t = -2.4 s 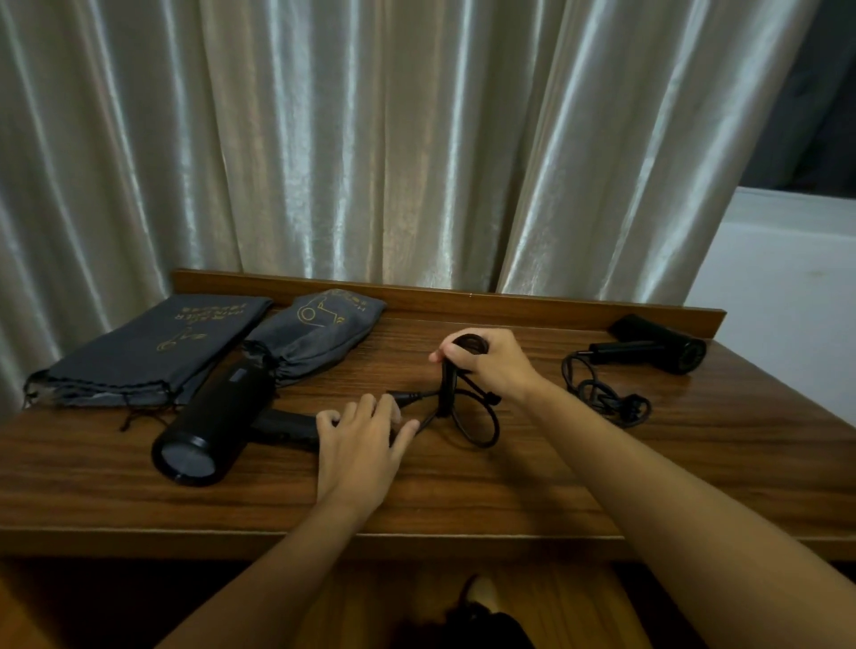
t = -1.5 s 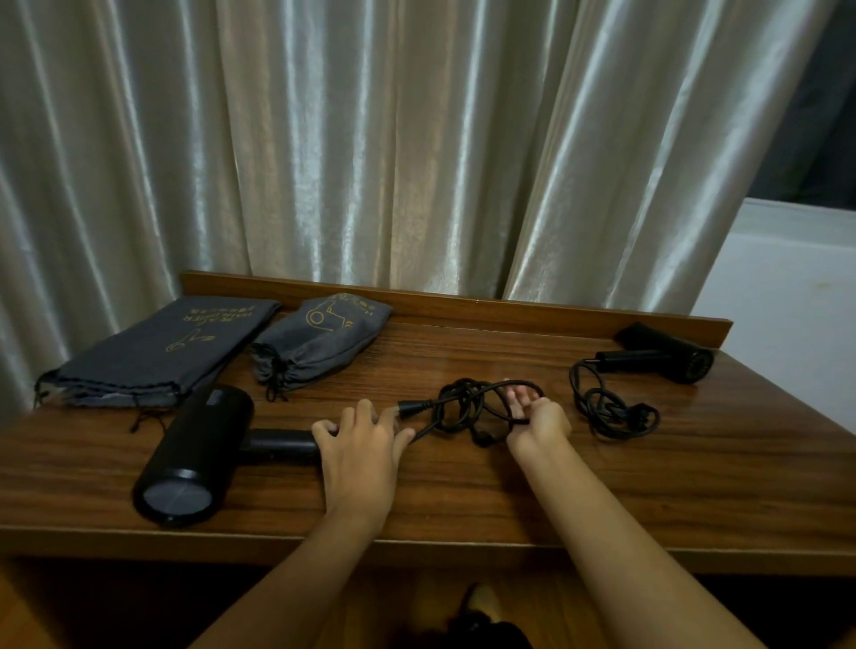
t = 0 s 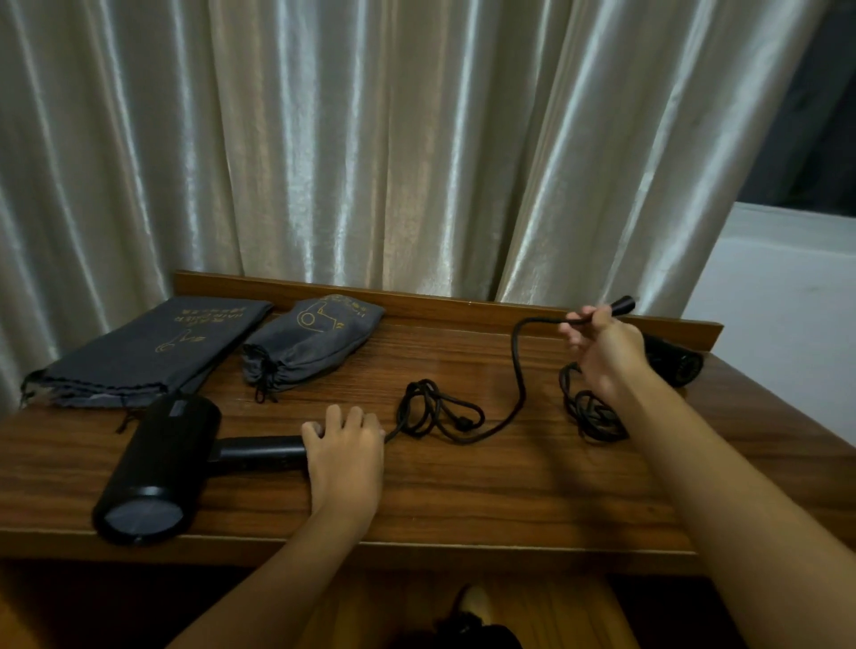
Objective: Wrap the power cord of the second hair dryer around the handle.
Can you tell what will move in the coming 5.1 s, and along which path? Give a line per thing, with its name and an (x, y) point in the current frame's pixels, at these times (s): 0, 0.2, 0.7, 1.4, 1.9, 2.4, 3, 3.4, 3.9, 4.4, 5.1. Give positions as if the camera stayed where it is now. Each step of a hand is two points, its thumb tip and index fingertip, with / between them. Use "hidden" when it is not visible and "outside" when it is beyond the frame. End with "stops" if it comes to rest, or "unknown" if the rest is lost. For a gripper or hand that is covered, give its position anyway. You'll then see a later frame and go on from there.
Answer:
large black hair dryer: (181, 458) (180, 458) (184, 458) (154, 463) (137, 463) stops
black power cord of the large hair dryer: (461, 418) (457, 420) (439, 432) (432, 439) (427, 437) (422, 439) (416, 434) (414, 428) (409, 429) (424, 429) (417, 431)
left hand: (377, 429)/(374, 421) (374, 437)/(384, 399) (426, 435)/(398, 436) (425, 441)/(408, 438) (404, 419)/(398, 433) (391, 412)/(390, 422) (388, 415)/(391, 421) (386, 413)/(392, 424) (376, 409)/(385, 425) (415, 422)/(411, 434) (404, 424)/(399, 431)
right hand: (602, 306)/(583, 312) (568, 359)/(555, 362) (484, 418)/(478, 417) (457, 428)/(445, 424) (442, 436)/(432, 384) (439, 435)/(438, 411) (429, 446)/(416, 422) (429, 434)/(405, 409) (429, 439)/(408, 438) (431, 433)/(410, 417) (409, 425)/(429, 395)

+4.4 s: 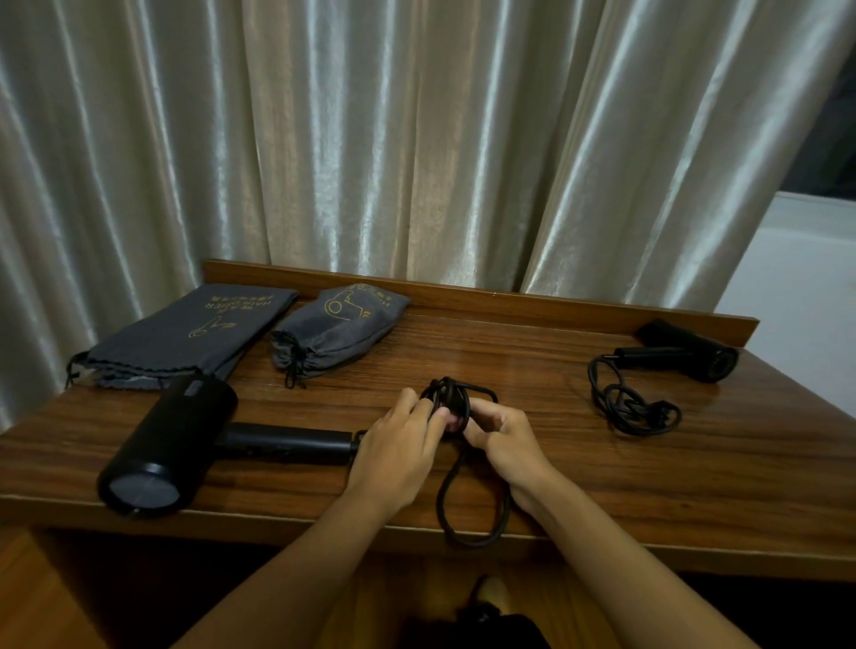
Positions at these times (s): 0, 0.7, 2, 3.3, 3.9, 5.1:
black power cord of the large hair dryer: (453, 418) (447, 419) (472, 397) (457, 402) (468, 394) (462, 402)
left hand: (445, 410)/(439, 422) (434, 412)/(427, 420) (432, 409)/(418, 409) (420, 400)/(413, 391) (430, 407)/(422, 394) (443, 419)/(426, 403)
right hand: (460, 422)/(439, 405) (439, 413)/(459, 384) (755, 218)/(755, 209) (514, 415)/(503, 399) (489, 384)/(476, 374) (458, 391)/(453, 376)

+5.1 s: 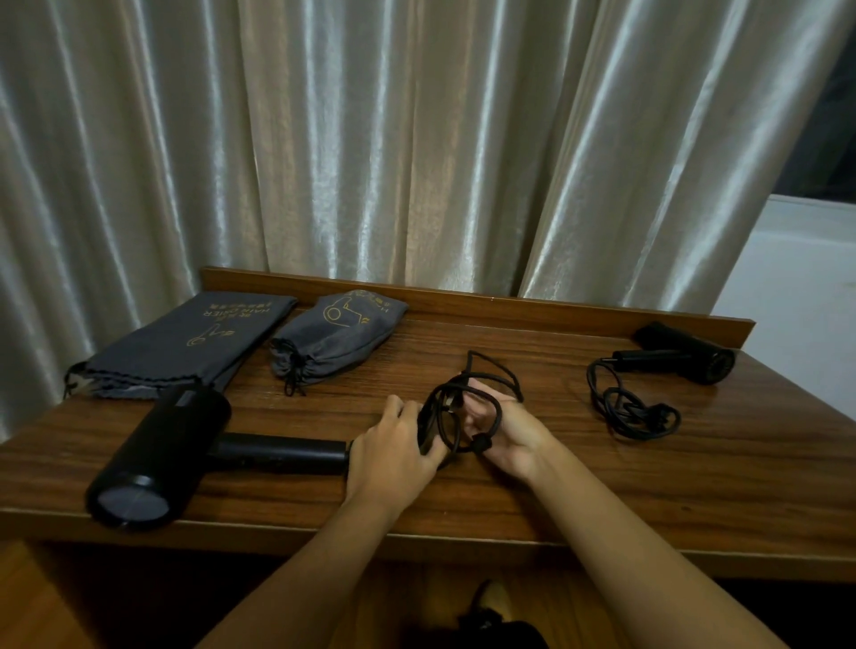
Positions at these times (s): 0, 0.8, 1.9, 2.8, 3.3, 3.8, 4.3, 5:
black power cord of the large hair dryer: (463, 408) (454, 413) (439, 401) (453, 413) (451, 423) (461, 405) (530, 399) (502, 414)
left hand: (444, 425)/(426, 409) (406, 406)/(404, 405) (407, 404)/(405, 406) (410, 413)/(400, 412) (411, 415)/(407, 396) (392, 411)/(391, 397) (387, 413)/(388, 402) (442, 424)/(418, 388)
right hand: (458, 397)/(453, 382) (433, 427)/(436, 405) (473, 406)/(458, 414) (517, 411)/(525, 410) (501, 419)/(507, 426) (635, 383)/(640, 414) (832, 376)/(810, 416) (562, 446)/(550, 415)

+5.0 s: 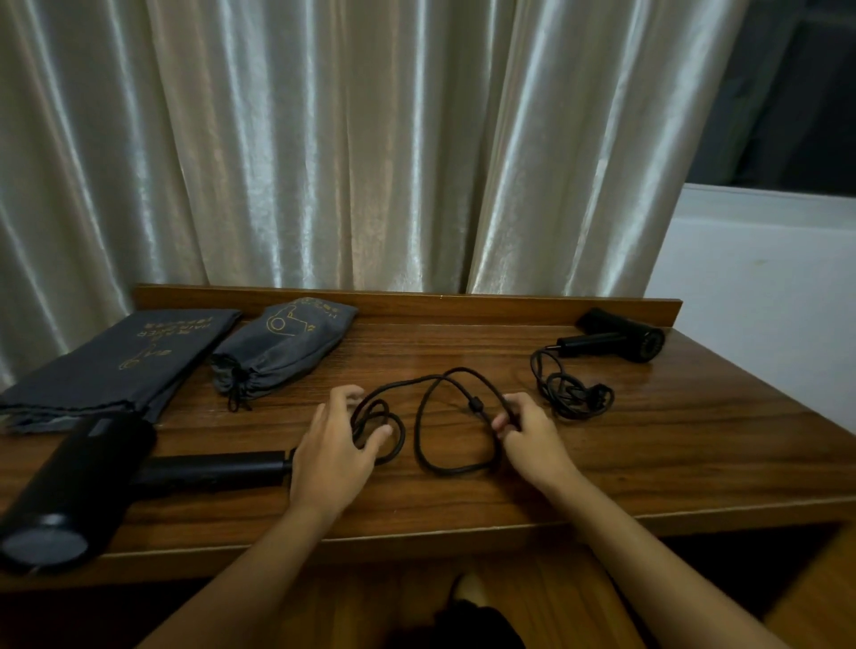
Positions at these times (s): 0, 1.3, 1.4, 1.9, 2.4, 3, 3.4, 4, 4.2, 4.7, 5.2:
large black hair dryer: (102, 482) (142, 466) (143, 466) (149, 463) (155, 458) (153, 459) (142, 464) (147, 463) (152, 463) (131, 467) (115, 466)
black power cord of the large hair dryer: (448, 408) (423, 404) (422, 401) (420, 406) (420, 438) (416, 420) (422, 415) (431, 401) (427, 388) (417, 395) (432, 396)
left hand: (389, 424)/(362, 391) (362, 430)/(357, 434) (363, 428)/(361, 428) (367, 418)/(359, 415) (370, 415)/(364, 419) (368, 414)/(361, 420) (355, 408)/(347, 417) (362, 419)/(355, 422) (368, 420)/(362, 423) (362, 430)/(370, 428) (428, 450)/(430, 397)
right hand: (507, 433)/(495, 405) (489, 321)/(474, 338) (480, 322)/(466, 338) (421, 364)/(420, 375) (377, 401)/(387, 402) (412, 382)/(409, 355) (458, 432)/(461, 402) (472, 358)/(466, 358) (448, 334)/(432, 334) (450, 343)/(435, 354) (466, 373)/(450, 370)

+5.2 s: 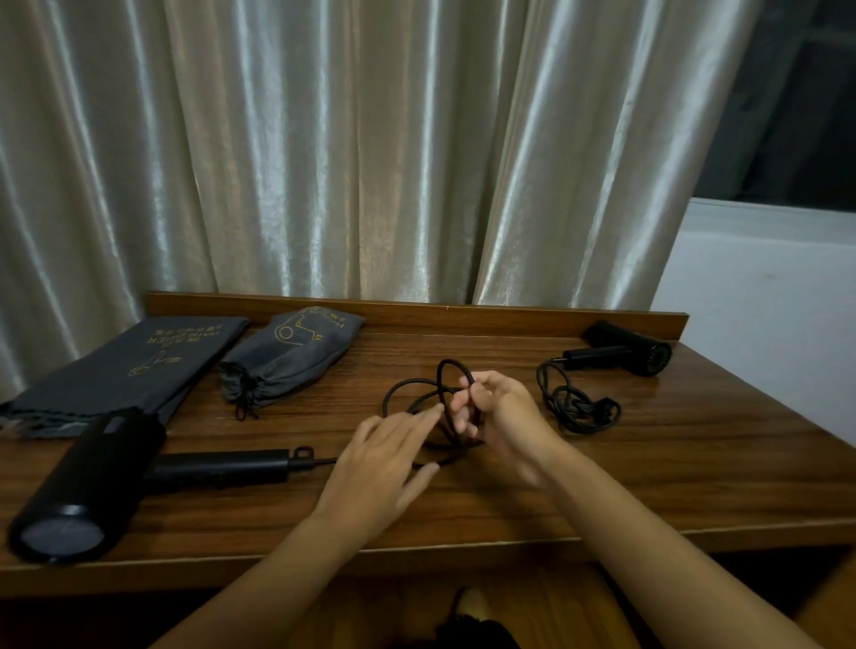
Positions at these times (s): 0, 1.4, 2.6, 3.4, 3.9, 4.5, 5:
black power cord of the large hair dryer: (439, 408) (509, 453) (557, 411) (555, 440) (502, 460) (504, 468) (501, 475)
left hand: (435, 463)/(436, 410) (411, 469)/(395, 464) (372, 485)/(381, 462) (402, 438)/(391, 423) (627, 423)/(618, 376) (610, 413)/(602, 408) (612, 417)/(610, 415)
right hand: (473, 386)/(457, 383) (564, 430)/(567, 422) outside (747, 368)/(736, 365) (672, 378)/(655, 371) (612, 419)/(620, 404) (640, 400)/(619, 374)

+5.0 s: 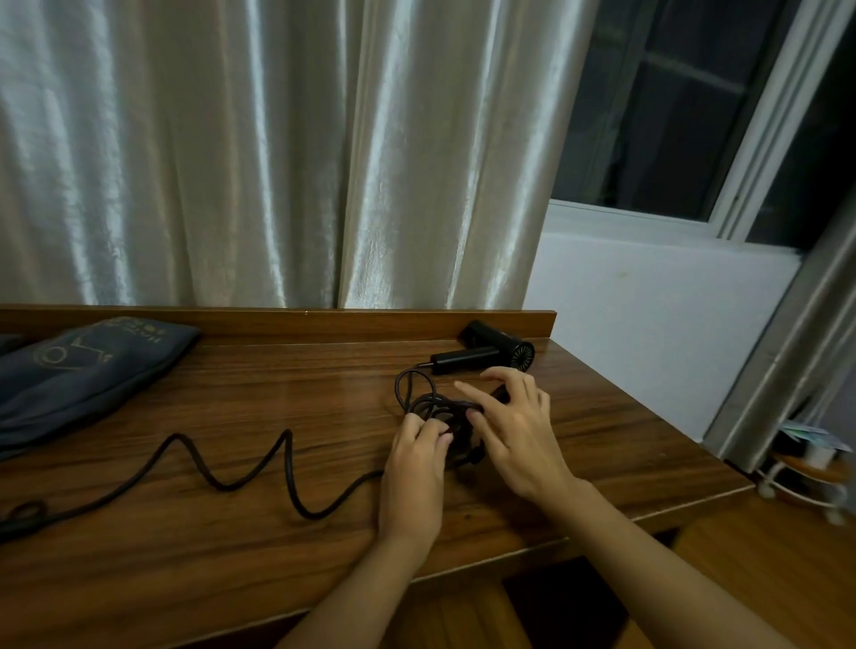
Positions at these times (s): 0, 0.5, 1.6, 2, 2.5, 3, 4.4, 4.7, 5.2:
black power cord of the large hair dryer: (321, 515) (324, 505) (337, 468) (369, 462) (364, 461) (360, 465) (324, 461) (324, 461) (354, 439)
left hand: (450, 432)/(451, 428) (413, 432)/(433, 433) (445, 449)/(443, 418) (464, 468)/(469, 434) (465, 470)/(471, 432) (464, 469)/(469, 428) outside outside outside
right hand: (475, 411)/(460, 383) (516, 403)/(509, 405) (536, 335)/(523, 342) (658, 415)/(657, 415) (636, 418)/(631, 429) (602, 414)/(599, 414) outside outside/(20, 481) (62, 418)/(132, 438)

